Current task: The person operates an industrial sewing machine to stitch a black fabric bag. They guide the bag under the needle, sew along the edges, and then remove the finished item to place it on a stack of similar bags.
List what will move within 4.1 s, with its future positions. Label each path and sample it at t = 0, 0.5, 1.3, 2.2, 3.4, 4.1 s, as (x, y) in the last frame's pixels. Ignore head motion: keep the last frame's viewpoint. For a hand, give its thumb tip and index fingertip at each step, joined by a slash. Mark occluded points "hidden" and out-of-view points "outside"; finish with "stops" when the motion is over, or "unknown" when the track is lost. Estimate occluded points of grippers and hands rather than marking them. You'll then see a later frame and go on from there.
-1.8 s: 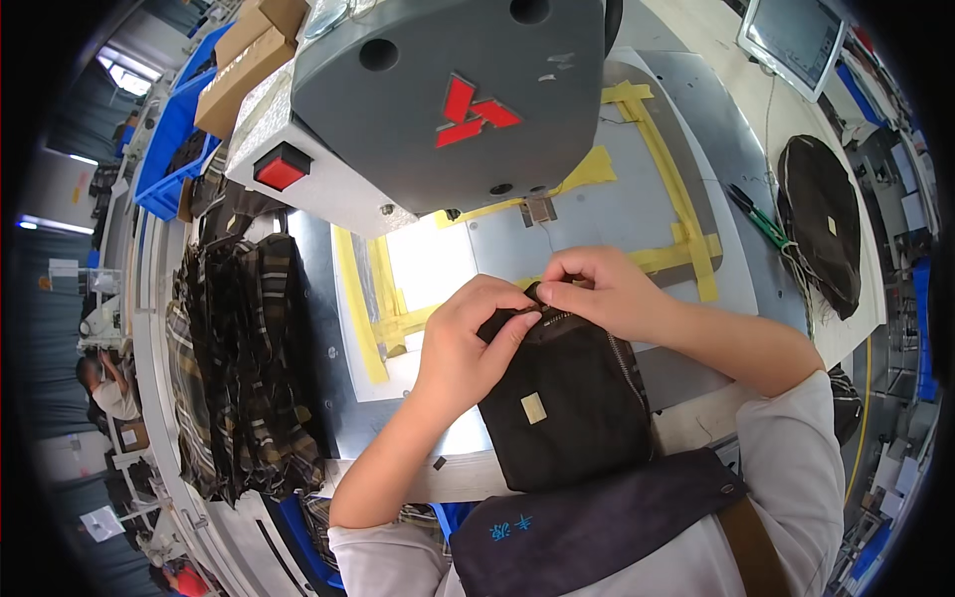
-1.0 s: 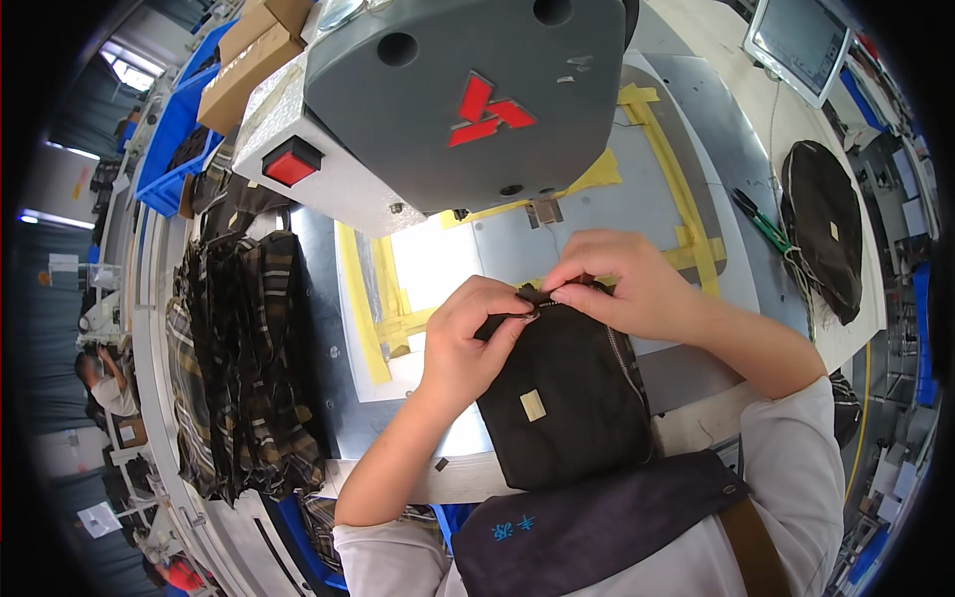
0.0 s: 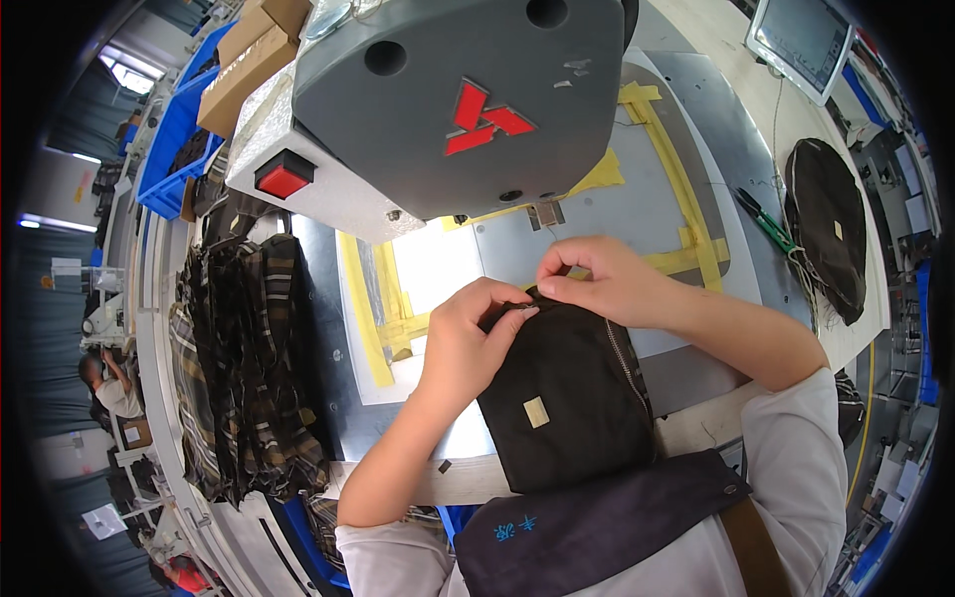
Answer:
left hand: (524, 312)/(518, 303) (522, 316)/(517, 312) (531, 303)/(527, 297) (528, 286)/(527, 280) (530, 281)/(525, 275) (523, 289)/(521, 278)
right hand: (541, 293)/(541, 289) (546, 299)/(549, 296) (556, 303)/(559, 294) (556, 276)/(561, 277) (546, 276)/(549, 269) (552, 296)/(555, 279)

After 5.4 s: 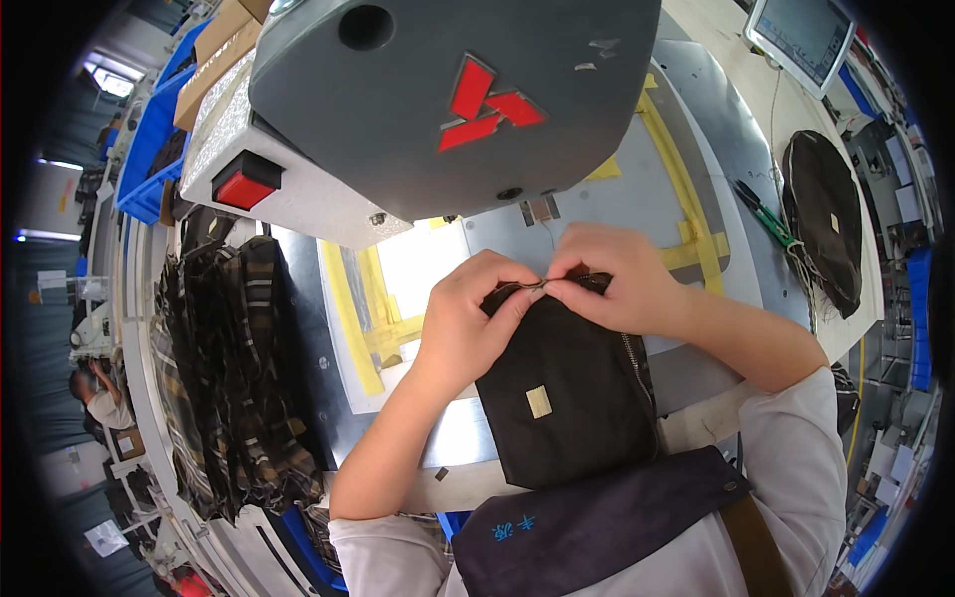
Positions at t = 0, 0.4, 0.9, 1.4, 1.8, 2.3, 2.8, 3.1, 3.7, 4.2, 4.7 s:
black zippered fabric bag: (566, 385) (562, 382) (564, 376) (567, 375) (565, 358) (576, 341) stops
left hand: (531, 293)/(527, 281) (523, 280)/(518, 274) (519, 263)/(515, 258) (522, 253)/(515, 247) (521, 239)/(509, 233) (516, 220)/(504, 211) (517, 207)/(520, 189) (516, 207)/(521, 190) (514, 205)/(506, 190) (536, 270)/(523, 232) (541, 270)/(525, 226)
right hand: (552, 294)/(556, 280) (554, 283)/(553, 270) (552, 269)/(560, 258) (551, 259)/(559, 249) (560, 228)/(566, 223) (559, 205)/(558, 201) (563, 216)/(550, 213) (563, 217)/(551, 211) (559, 229)/(537, 221) (556, 236)/(539, 218) (558, 220)/(558, 196)

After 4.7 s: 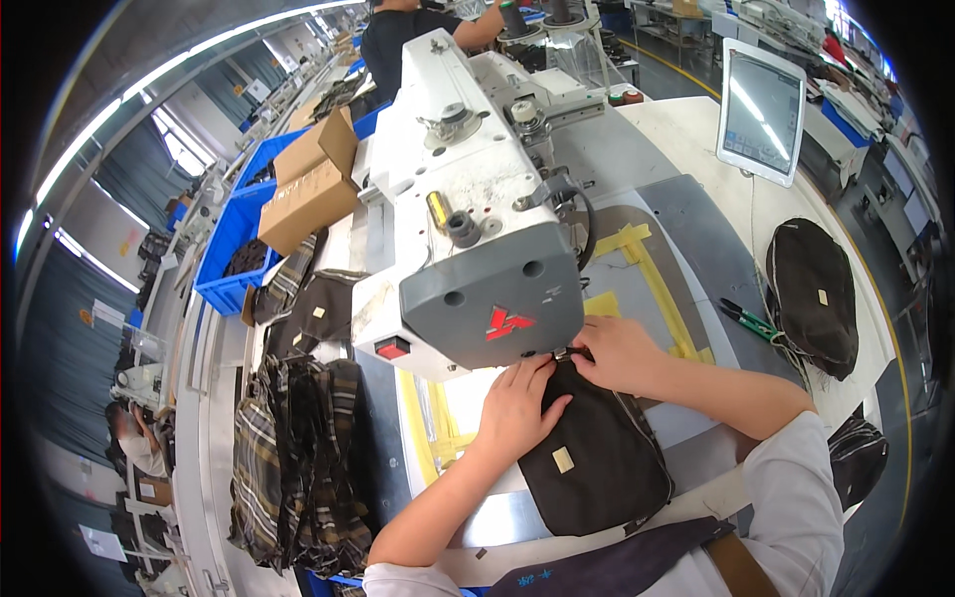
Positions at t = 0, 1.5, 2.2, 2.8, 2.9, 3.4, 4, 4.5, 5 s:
left hand: (565, 398)/(551, 366) (565, 401)/(555, 370) (563, 402)/(553, 368) (560, 400)/(551, 365) (561, 402)/(553, 367) (559, 403)/(550, 367) (543, 393)/(551, 368) stops

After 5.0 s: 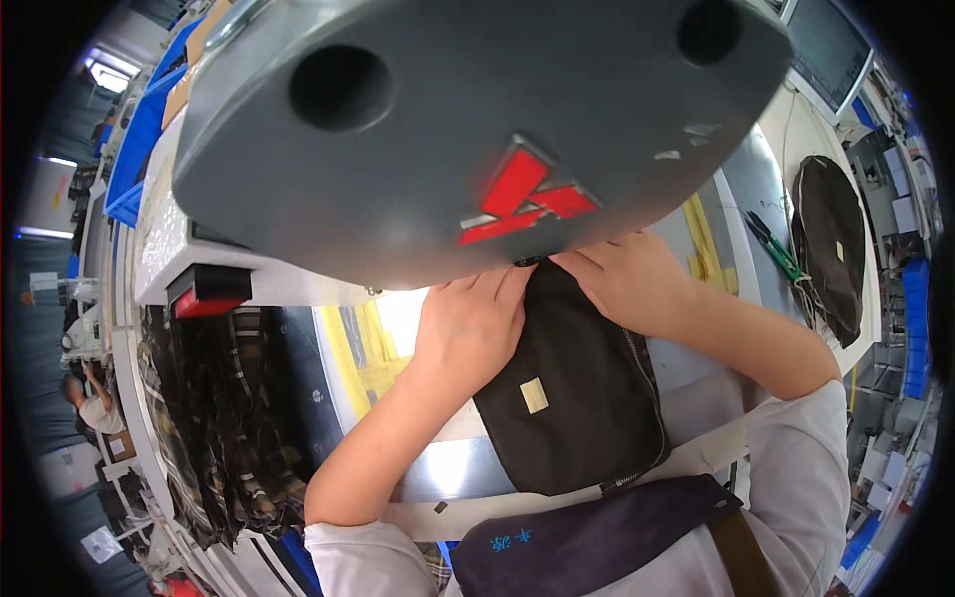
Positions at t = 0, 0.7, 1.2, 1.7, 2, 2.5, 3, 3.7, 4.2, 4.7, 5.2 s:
right hand: (576, 273)/(560, 249) (566, 256)/(570, 243) (562, 237)/(566, 231) (564, 247)/(569, 236) (564, 248)/(570, 238) (573, 246)/(566, 236) (579, 271)/(558, 242) stops

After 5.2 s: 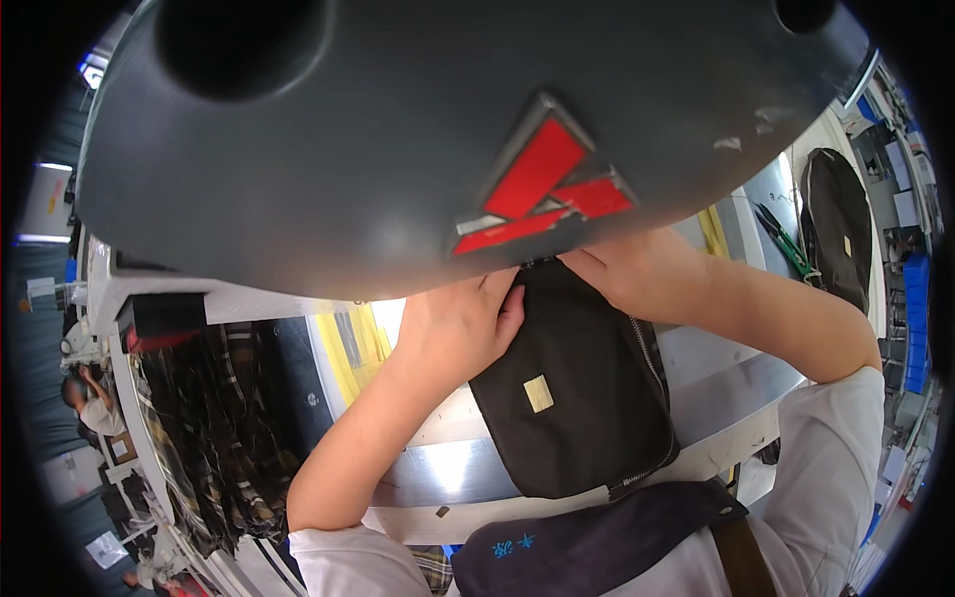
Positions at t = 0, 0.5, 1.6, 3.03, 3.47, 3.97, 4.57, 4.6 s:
black zippered fabric bag: (576, 378) (573, 366) (584, 378) (577, 366) (548, 378) (571, 447) stops
green thread snips: (783, 242) (783, 242) (783, 242) (783, 242) (783, 242) (783, 242) (644, 301) (631, 307)
left hand: (509, 287)/(526, 249) (508, 270)/(508, 244) (518, 293)/(528, 256) (509, 271)/(512, 241) (496, 264)/(477, 247) (554, 372)/(550, 347) (560, 371)/(558, 361) (560, 372)/(558, 362)
right hand: (589, 271)/(562, 237) (584, 246)/(569, 224) (596, 274)/(567, 237) (585, 251)/(573, 229) (554, 271)/(548, 255) (715, 296)/(722, 265) (657, 298)/(664, 278) (629, 314)/(640, 291)

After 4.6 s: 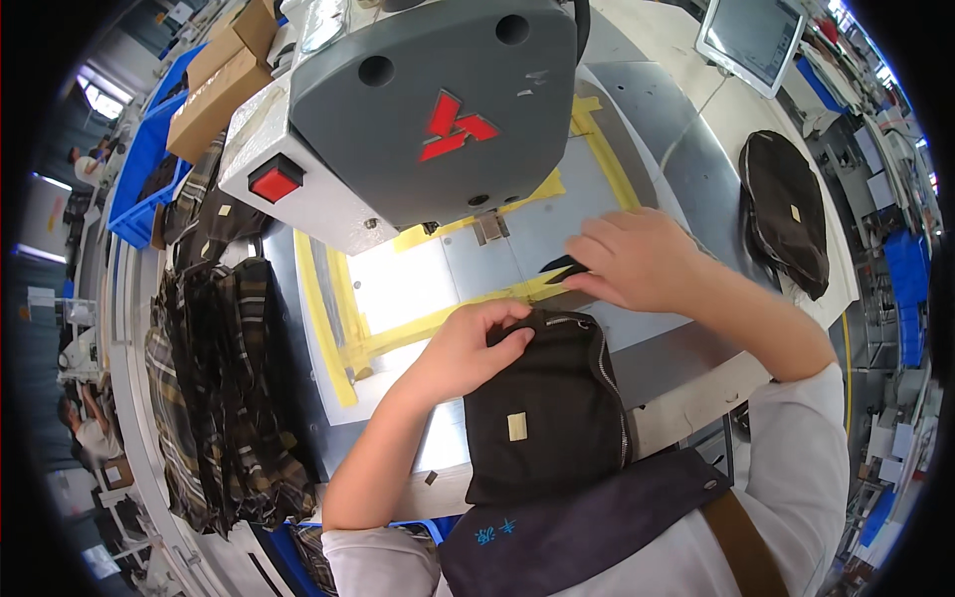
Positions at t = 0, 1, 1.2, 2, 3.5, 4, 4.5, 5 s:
green thread snips: (575, 267) (588, 194) stops
left hand: (527, 337)/(526, 331) (522, 326)/(522, 317) (525, 337)/(529, 327) (541, 366)/(539, 369) (540, 370)/(538, 366) (531, 363)/(536, 367) (551, 368)/(549, 369) (556, 375)/(558, 376)
right hand: (578, 278)/(585, 259) (563, 275)/(558, 256) (570, 338)/(560, 319) (576, 346)/(576, 337) (577, 348)/(583, 341) (575, 340)/(583, 335) (572, 335)/(572, 328) (582, 352)/(586, 341)

